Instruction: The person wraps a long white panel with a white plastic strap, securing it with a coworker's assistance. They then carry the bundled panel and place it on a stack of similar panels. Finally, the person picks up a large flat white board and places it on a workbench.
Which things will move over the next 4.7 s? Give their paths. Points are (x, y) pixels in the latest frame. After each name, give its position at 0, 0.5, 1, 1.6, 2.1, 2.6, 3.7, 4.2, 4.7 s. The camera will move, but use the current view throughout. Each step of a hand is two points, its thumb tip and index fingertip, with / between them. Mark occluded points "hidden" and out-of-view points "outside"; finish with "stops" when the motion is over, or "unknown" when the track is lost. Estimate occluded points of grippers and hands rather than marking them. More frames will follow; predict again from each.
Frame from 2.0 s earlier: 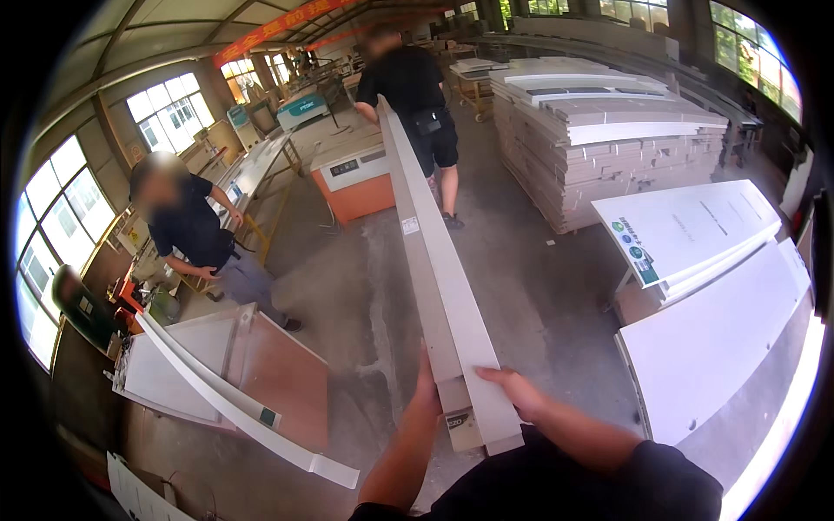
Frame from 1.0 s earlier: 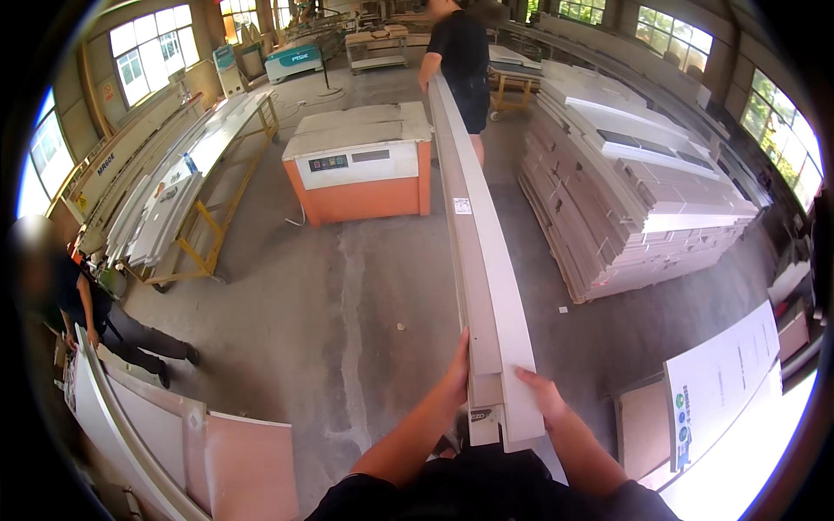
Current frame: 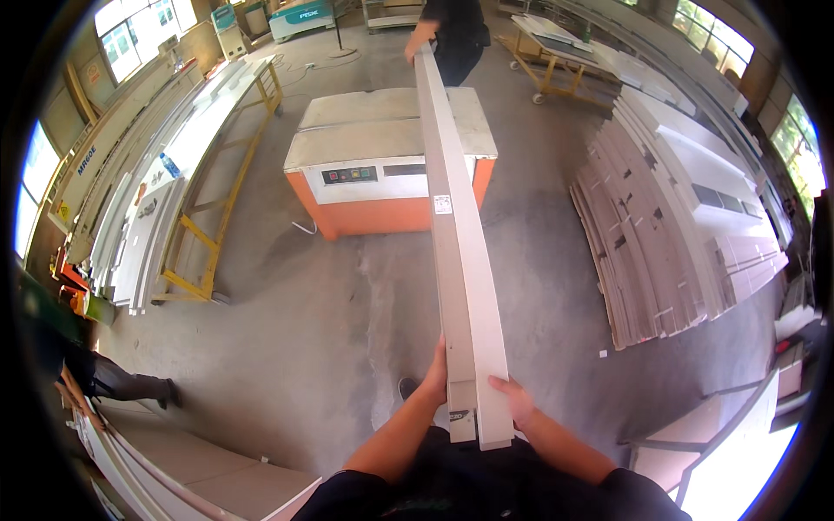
bundle of long white panels: (453, 208) (422, 182) (421, 178) (441, 150) (438, 130) (432, 118) (435, 104) (435, 102) (439, 97)
left hand: (442, 333)/(474, 337) (401, 289)/(432, 298) (398, 269)/(425, 277) (419, 222)/(442, 233) (421, 183)/(441, 195) (418, 162)/(435, 179) (431, 139)/(424, 145) (431, 137)/(424, 143) (433, 138)/(431, 142)
right hand: (491, 378)/(479, 371) (441, 327)/(432, 327) (435, 306)/(434, 308) (450, 239)/(449, 241) (452, 188)/(451, 195) (450, 166)/(449, 176) (451, 154)/(459, 158) (451, 146)/(461, 147) (429, 131)/(446, 112)

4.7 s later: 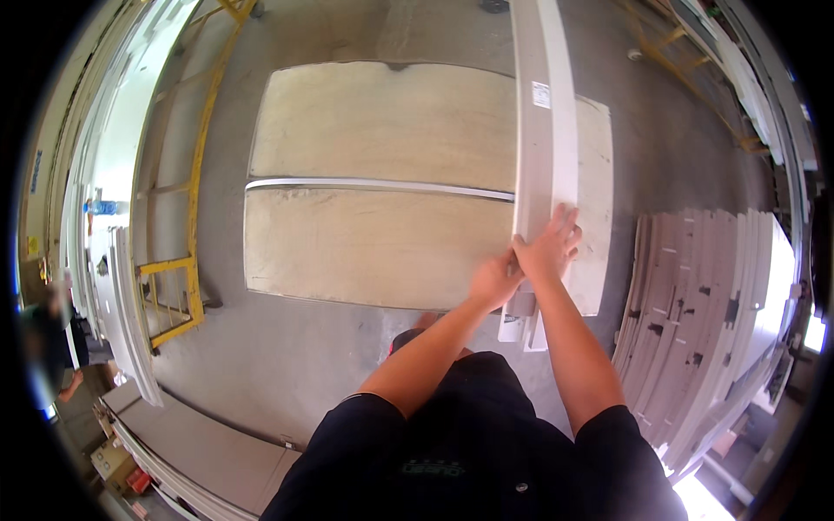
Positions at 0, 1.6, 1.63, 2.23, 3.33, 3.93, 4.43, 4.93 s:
white plastic strap: (378, 185) (573, 157) (584, 149) (631, 124) (610, 160) (565, 80) (509, 131) (467, 184)
left hand: (523, 268)/(515, 252) (298, 97)/(313, 67) (285, 96)/(300, 67) (154, 103)/(168, 77) (200, 93)/(215, 66) (184, 97)/(198, 76) (172, 131)/(187, 121) (184, 171)/(191, 149)
right hand: (520, 239)/(564, 208) (673, 220)/(666, 228) (681, 221)/(672, 231) (712, 196)/(702, 212) (691, 201)/(679, 217) (617, 197)/(609, 198) (577, 200)/(573, 205) (566, 207)/(562, 210)

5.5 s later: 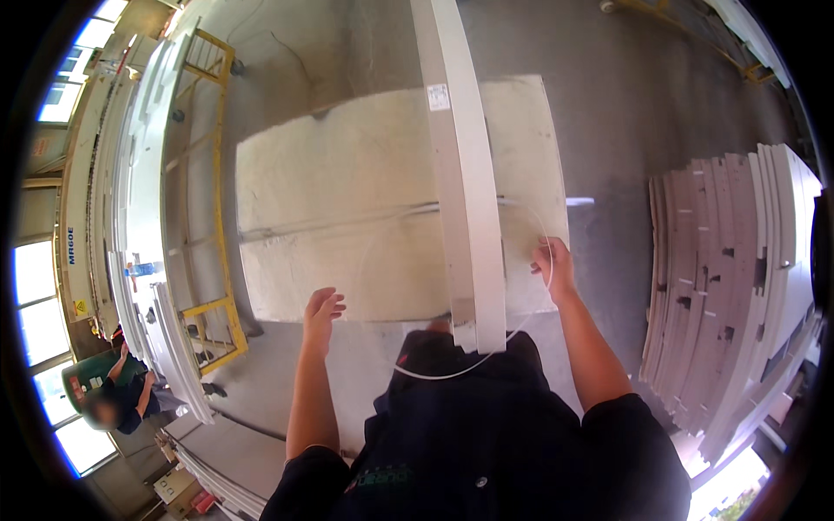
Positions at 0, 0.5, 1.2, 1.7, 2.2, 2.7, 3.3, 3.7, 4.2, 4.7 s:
bundle of long white panels: (453, 104) (453, 104) (453, 104) (453, 104) (454, 100) (450, 96) (452, 96) (454, 90) (456, 104) (449, 124)
white plastic strap: (450, 376) (463, 203) (463, 203) (463, 203) (463, 203) (463, 203) (463, 203) (463, 203) (455, 214) (437, 261)
left hand: (331, 298)/(333, 291) (394, 320)/(401, 321) (414, 300)/(419, 298) (436, 281)/(435, 272) (456, 274)/(451, 266) (453, 275)/(448, 267) (452, 268)/(449, 262) (454, 272)/(452, 267) (455, 277)/(457, 274) (460, 295)/(468, 290)
right hand: (534, 252)/(538, 242) (528, 254)/(522, 252) (535, 293)/(532, 289) (514, 294)/(519, 286) (491, 297)/(504, 285) (484, 297)/(500, 286) (486, 302)/(492, 302) (490, 300)/(499, 299) (494, 318)/(495, 315) (502, 365)/(501, 358)

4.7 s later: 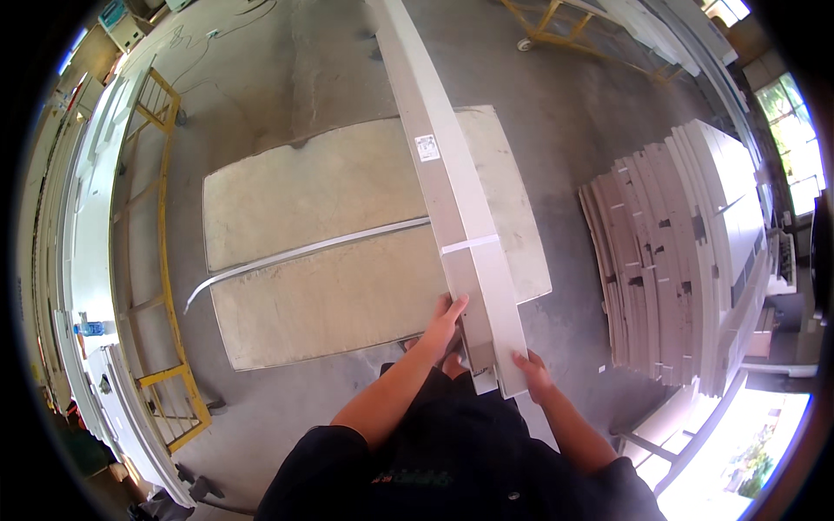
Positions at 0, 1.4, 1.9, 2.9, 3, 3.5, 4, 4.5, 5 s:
bundle of long white panels: (440, 147) (473, 272) (461, 263) (459, 224) (457, 224) (466, 226) stops
white plastic strap: (469, 244) (506, 404) (508, 410) (500, 407) stops
left hand: (465, 297)/(464, 299) (495, 416)/(481, 413) (456, 295)/(441, 291) (346, 241)/(327, 237) (297, 246)/(273, 250) (228, 267)/(231, 272) (233, 258)/(241, 260) (232, 258)/(240, 260) (240, 254)/(248, 255)
right hand: (514, 355)/(506, 354) (520, 453)/(518, 444) (523, 449)/(530, 435) (468, 338)/(502, 298) stops

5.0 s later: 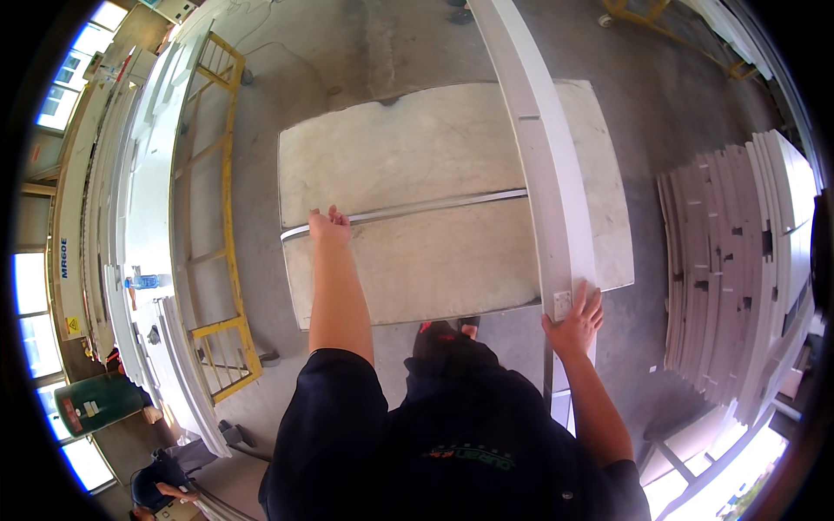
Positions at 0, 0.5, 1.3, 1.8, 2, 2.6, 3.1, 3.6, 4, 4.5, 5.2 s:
white plastic strap: (400, 208) (397, 209) (535, 140) (432, 208) (450, 173) (508, 261) (476, 136) (454, 94) (445, 96) (442, 157) (538, 327)
left hand: (316, 212)/(325, 213) (320, 220)/(321, 219) (468, 206)/(499, 200) (323, 189)/(337, 164) (297, 193)/(296, 167) (278, 206)/(282, 195) (260, 216)/(263, 202) (274, 245)/(274, 233) (279, 253)/(277, 243) (321, 246)/(322, 235) (390, 249)/(389, 236)
right hand: (550, 318)/(589, 282) (550, 318)/(590, 281) (558, 258)/(556, 226) (536, 263)/(541, 251) (624, 211)/(624, 211) (756, 304)/(751, 299) (638, 169)/(616, 177) (581, 165)/(579, 173) (568, 183)/(569, 175) (588, 181)/(588, 178) (615, 164)/(611, 171)

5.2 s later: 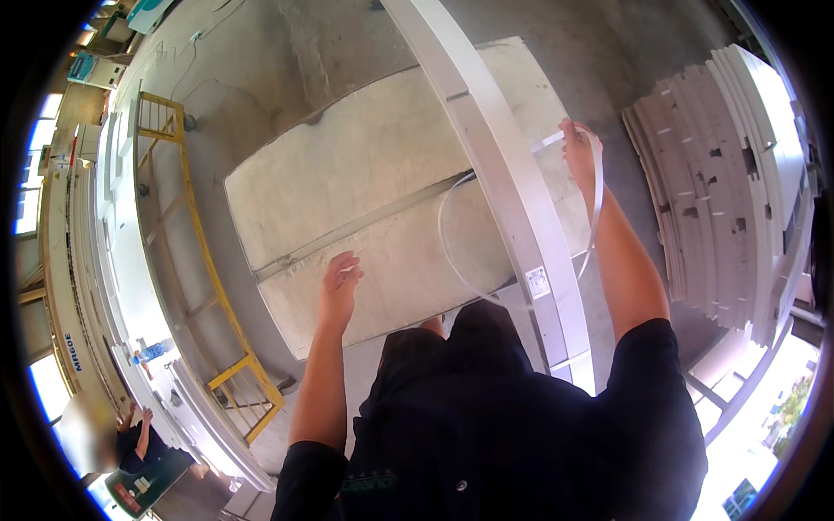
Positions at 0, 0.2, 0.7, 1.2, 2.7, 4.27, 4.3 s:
bundle of long white panels: (504, 176) (504, 176) (504, 176) (504, 176) (533, 219) (507, 197) (508, 197)
white plastic strap: (521, 306) (502, 194) (526, 160) (504, 156) (502, 150) (486, 144) (487, 144)
left hand: (354, 269)/(352, 255) (373, 278)/(369, 262) (366, 289)/(364, 280) (366, 296)/(366, 287) (465, 326)/(463, 319) (534, 294)/(531, 293) (535, 294)/(531, 293)
right hand: (564, 122)/(562, 129) (574, 115)/(570, 126) (574, 121)/(569, 122) (565, 172)/(569, 159) (583, 358)/(572, 349) (573, 363)/(569, 348) (573, 365)/(569, 349)

